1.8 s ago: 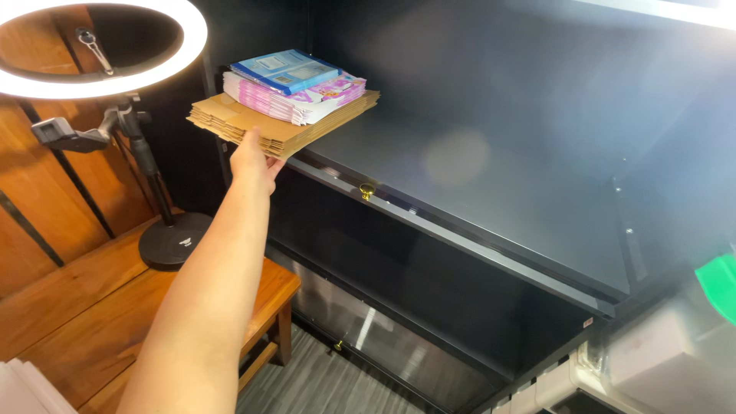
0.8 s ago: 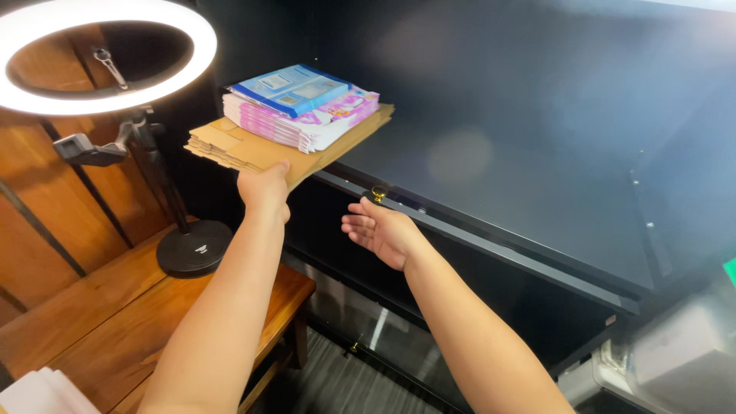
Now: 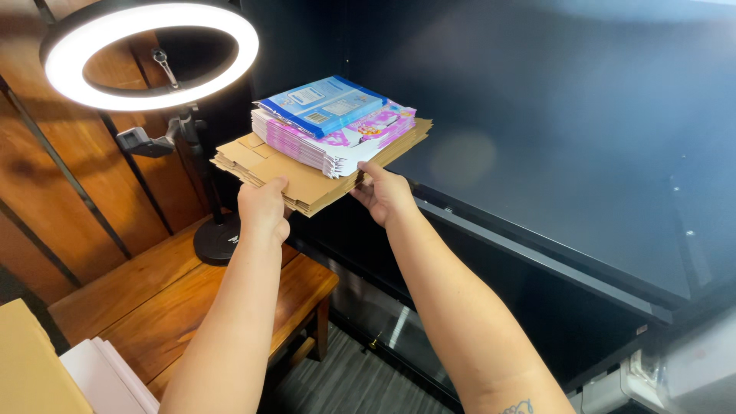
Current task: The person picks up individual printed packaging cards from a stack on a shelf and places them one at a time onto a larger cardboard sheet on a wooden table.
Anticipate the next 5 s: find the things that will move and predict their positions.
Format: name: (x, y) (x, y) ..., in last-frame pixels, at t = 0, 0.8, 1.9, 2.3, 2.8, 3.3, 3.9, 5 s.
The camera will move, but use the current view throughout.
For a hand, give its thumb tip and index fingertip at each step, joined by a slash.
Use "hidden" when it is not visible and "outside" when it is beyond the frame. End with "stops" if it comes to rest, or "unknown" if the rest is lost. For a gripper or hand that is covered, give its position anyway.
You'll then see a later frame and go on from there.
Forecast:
stack of flat brown cardboard and pink printed cartons: (324, 151) (470, 178) (494, 171) (494, 170) (501, 167) (499, 169) (496, 168) (492, 170)
blue printed packets: (322, 105) (480, 133) (511, 131) stops
left hand: (288, 171)/(267, 173) (388, 160)/(382, 162) (402, 158)/(386, 141) (399, 149)/(387, 144) (429, 142)/(426, 134) (467, 147)/(451, 132) (417, 129)/(402, 137) (379, 161)/(374, 152)
right hand: (354, 160)/(371, 174) (436, 200)/(438, 213) (601, 224)/(614, 213) (605, 230)/(608, 219) (608, 209)/(612, 202) (576, 169)/(591, 166) (604, 180)/(614, 178) (598, 244)/(612, 231)

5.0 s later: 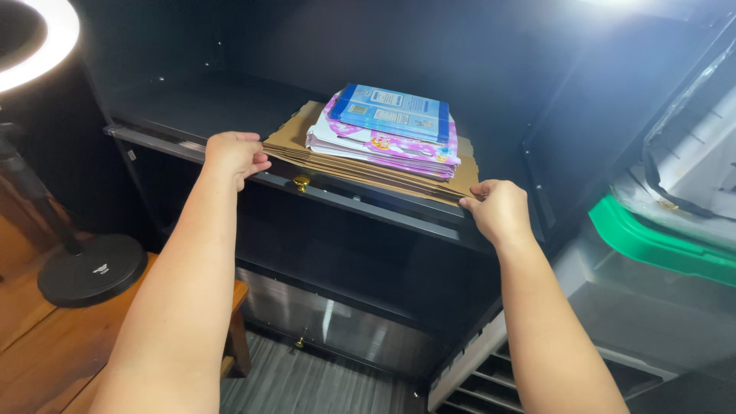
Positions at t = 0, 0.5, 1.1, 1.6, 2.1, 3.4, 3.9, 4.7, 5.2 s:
stack of flat brown cardboard and pink printed cartons: (376, 151) (373, 154) (385, 168) (391, 167) (389, 184) (361, 159) (369, 151) (379, 146) (377, 151)
blue printed packets: (391, 112) (379, 112) (391, 122) (394, 121) (397, 128) (346, 113) (362, 115) (369, 114) (369, 117)
left hand: (261, 152)/(256, 143) (272, 191)/(252, 184) (337, 222)/(333, 218) (289, 148)/(280, 168) (312, 156)/(291, 172) (363, 203)/(359, 208) (417, 195)/(421, 204) (277, 124)/(287, 114) (278, 142)/(285, 133)
right hand: (469, 206)/(478, 194) (470, 187)/(479, 172) (369, 201)/(370, 211) (375, 211)/(381, 213) (420, 234)/(433, 226) (438, 182)/(430, 152) (423, 229)/(416, 217) (437, 224)/(433, 219) (448, 211)/(444, 219)

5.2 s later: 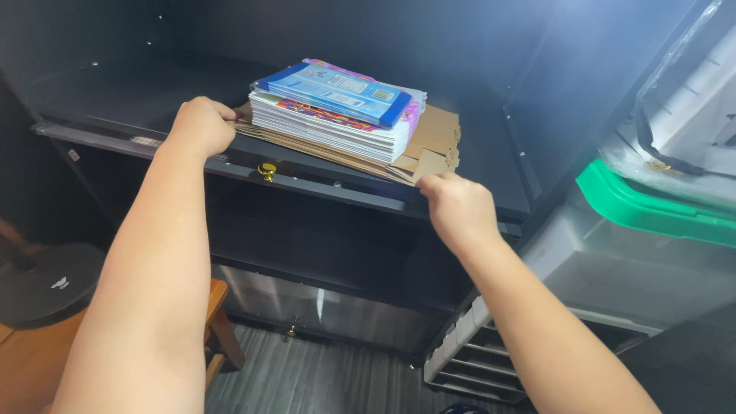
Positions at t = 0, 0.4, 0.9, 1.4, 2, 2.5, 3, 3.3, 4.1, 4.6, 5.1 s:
stack of flat brown cardboard and pink printed cartons: (345, 130) (338, 135) (336, 131) (330, 135) stops
blue printed packets: (333, 92) (329, 96) (331, 96) (328, 91) (331, 90) (337, 90) (332, 70) (275, 98) outside hidden hidden
left hand: (236, 127)/(243, 117) (238, 151)/(236, 139) (228, 149)/(222, 126) (272, 109)/(257, 82) (276, 106)/(269, 81) (278, 82)/(272, 80) (261, 83)/(248, 77) (199, 126)/(181, 123) unknown
right hand: (428, 189)/(425, 197) (439, 187)/(432, 187) (439, 182)/(439, 181) (386, 127)/(399, 114) (384, 125)/(395, 113) (394, 104)/(404, 106) (407, 107)/(420, 96) (377, 131)/(392, 114) outside outside outside

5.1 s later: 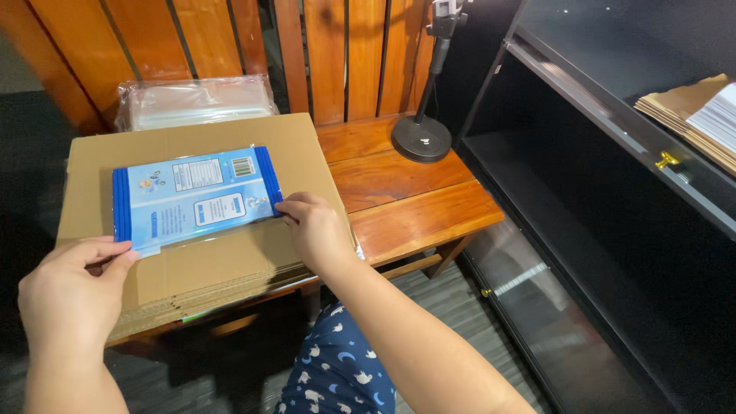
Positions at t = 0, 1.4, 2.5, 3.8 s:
left hand: (129, 261)/(126, 251) (142, 261)/(131, 254) (633, 204)/(632, 200) outside
right hand: (290, 221)/(278, 215) (308, 243)/(291, 219) outside outside

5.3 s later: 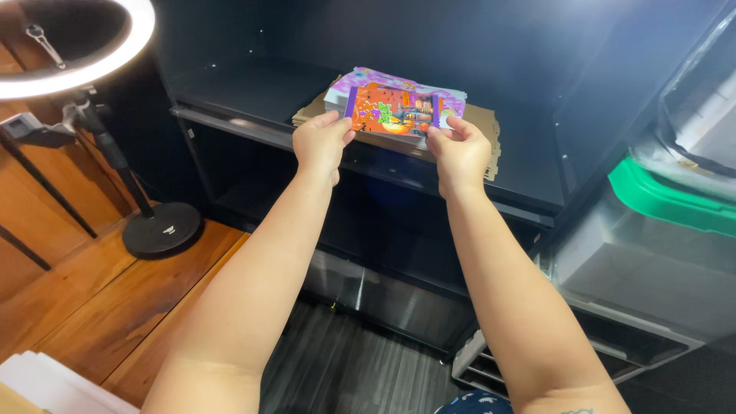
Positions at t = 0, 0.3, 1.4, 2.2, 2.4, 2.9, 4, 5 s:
orange Halloween packet with purple ends: (393, 112) (387, 124) (107, 232) outside outside outside hidden hidden
left hand: (357, 120)/(337, 115) (350, 130)/(339, 122) (31, 311)/(7, 292) outside outside outside (280, 230)/(281, 223) (376, 103)/(386, 97)
right hand: (429, 127)/(450, 121) (423, 139)/(438, 133) (191, 243)/(191, 218) outside outside outside (374, 169)/(372, 159) (434, 124)/(433, 115)

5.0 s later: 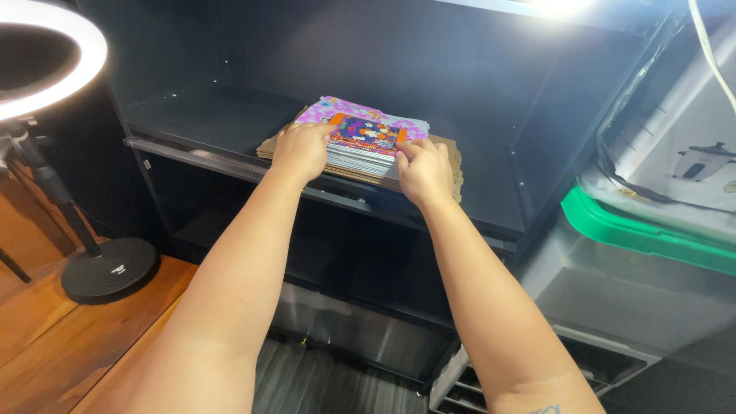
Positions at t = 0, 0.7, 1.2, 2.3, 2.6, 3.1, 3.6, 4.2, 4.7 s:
purple Halloween packet with orange ends: (368, 132) (367, 133) (364, 137) (324, 153) (197, 193) outside outside outside outside
left hand: (337, 134)/(346, 128) (337, 131)/(342, 134) (334, 131)/(334, 132) (283, 167)/(274, 155) (146, 233)/(123, 214) outside unknown
right hand: (394, 154)/(393, 146) (396, 159)/(394, 155) (405, 151)/(404, 153) (379, 184)/(380, 175) (286, 229)/(287, 207) (30, 407)/(12, 363) outside outside outside

